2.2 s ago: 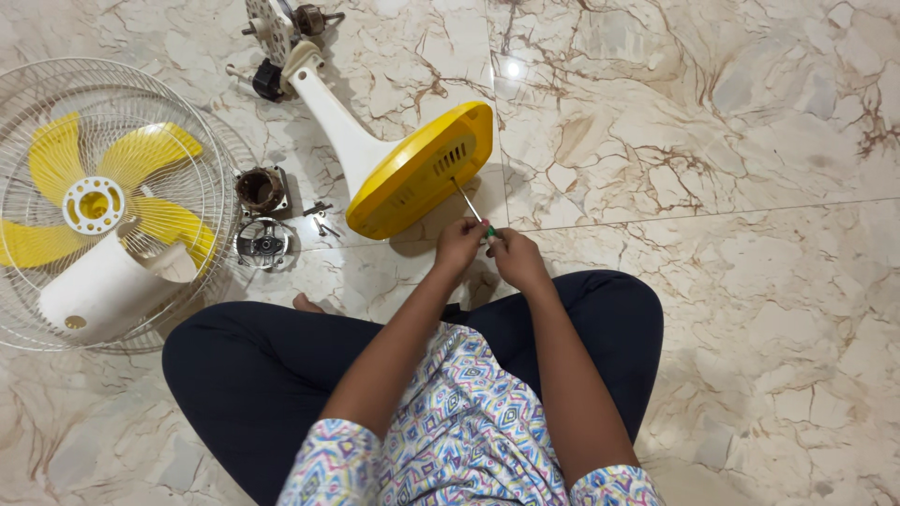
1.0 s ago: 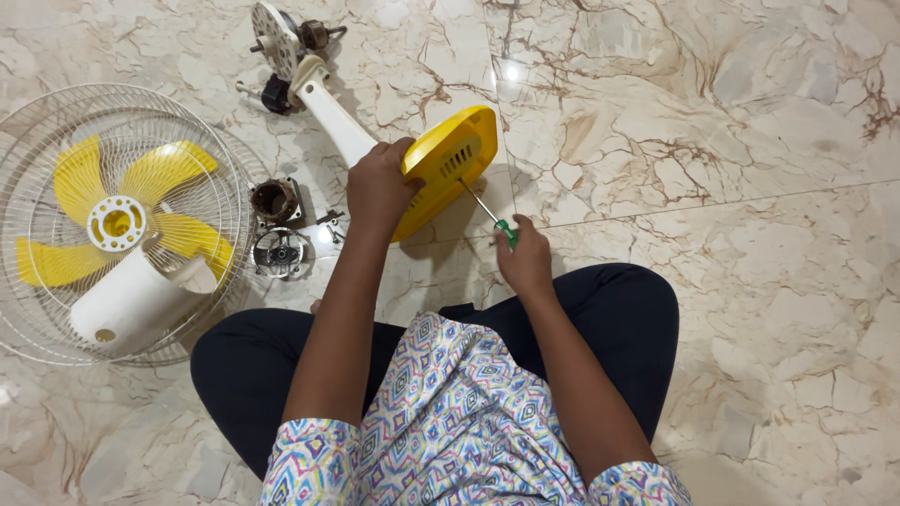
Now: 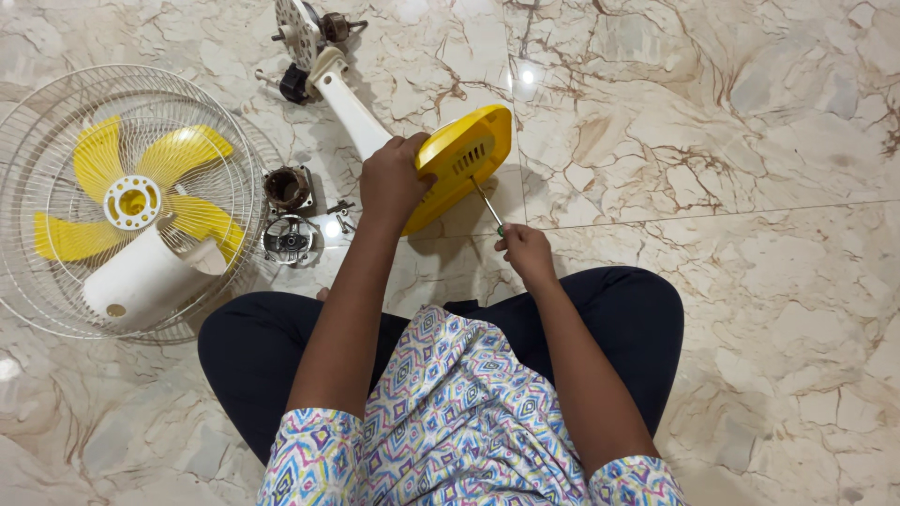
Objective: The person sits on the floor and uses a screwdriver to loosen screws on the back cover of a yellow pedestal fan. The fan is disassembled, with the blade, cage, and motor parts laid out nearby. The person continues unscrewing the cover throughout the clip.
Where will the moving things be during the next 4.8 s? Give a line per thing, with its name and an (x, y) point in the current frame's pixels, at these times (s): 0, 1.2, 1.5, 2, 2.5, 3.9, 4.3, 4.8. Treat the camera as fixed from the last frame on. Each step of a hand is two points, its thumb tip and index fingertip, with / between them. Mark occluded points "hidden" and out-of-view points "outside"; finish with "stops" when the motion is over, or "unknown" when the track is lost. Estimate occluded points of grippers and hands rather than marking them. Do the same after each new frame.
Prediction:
right hand: (503, 224)/(499, 232) (484, 233)/(501, 237) (494, 223)/(505, 229) (500, 224)/(496, 229) (485, 241)/(503, 223) (500, 228)/(504, 221) stops

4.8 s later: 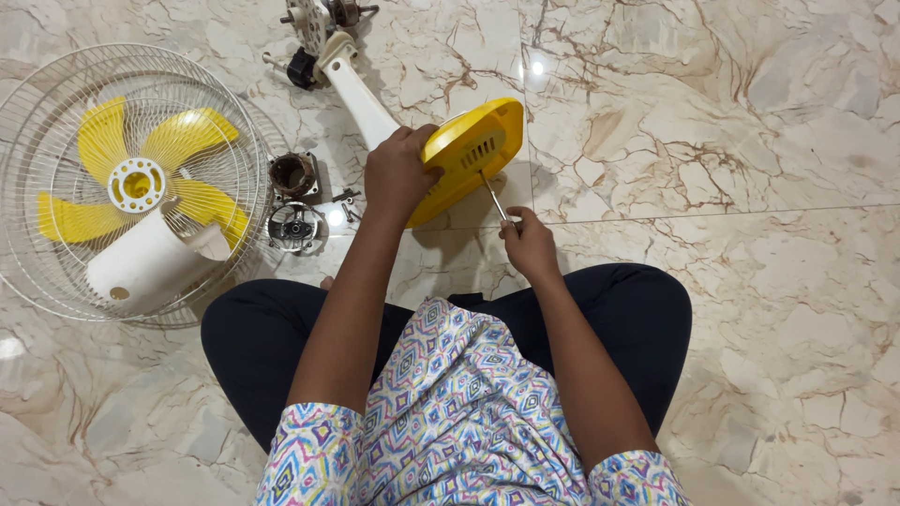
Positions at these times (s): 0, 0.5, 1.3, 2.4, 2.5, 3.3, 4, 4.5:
right hand: (503, 223)/(509, 211) (494, 241)/(512, 218) (529, 212)/(516, 218) (501, 228)/(521, 222) (501, 228)/(519, 219) (502, 226)/(520, 211) (501, 226)/(522, 220) (508, 218)/(518, 217)

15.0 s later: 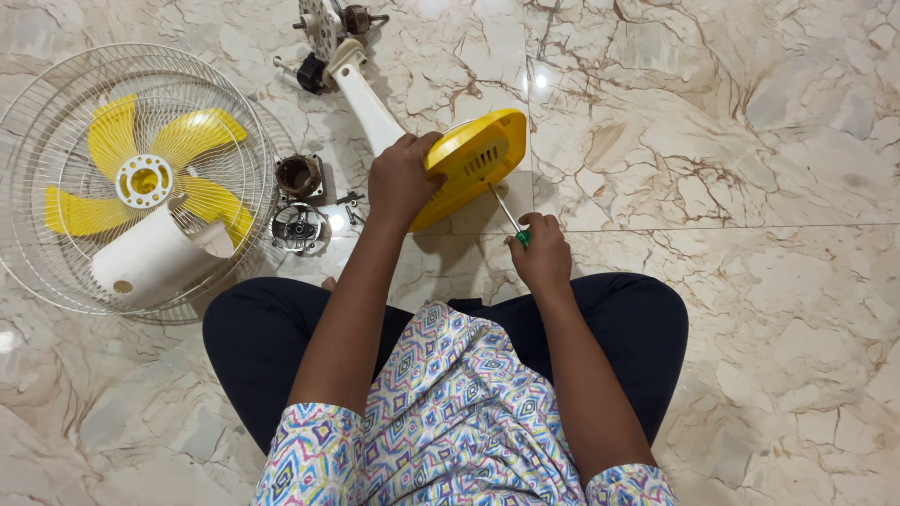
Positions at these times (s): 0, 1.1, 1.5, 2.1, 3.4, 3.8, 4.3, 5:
green-handled screwdriver: (517, 229) (512, 209) (519, 203) (525, 200) (551, 240) (479, 278) (467, 273) (467, 271)
left hand: (443, 181)/(438, 137) (442, 230)/(424, 161) (429, 250)/(412, 172) (440, 248)/(423, 167) (411, 220)/(408, 182) (415, 228)/(408, 181) stops
right hand: (509, 239)/(523, 223) (492, 187)/(495, 189) (506, 191)/(499, 189) (509, 189)/(505, 187) (552, 254)/(547, 235) (484, 292)/(482, 281) (470, 285)/(473, 273) (471, 283)/(473, 272)

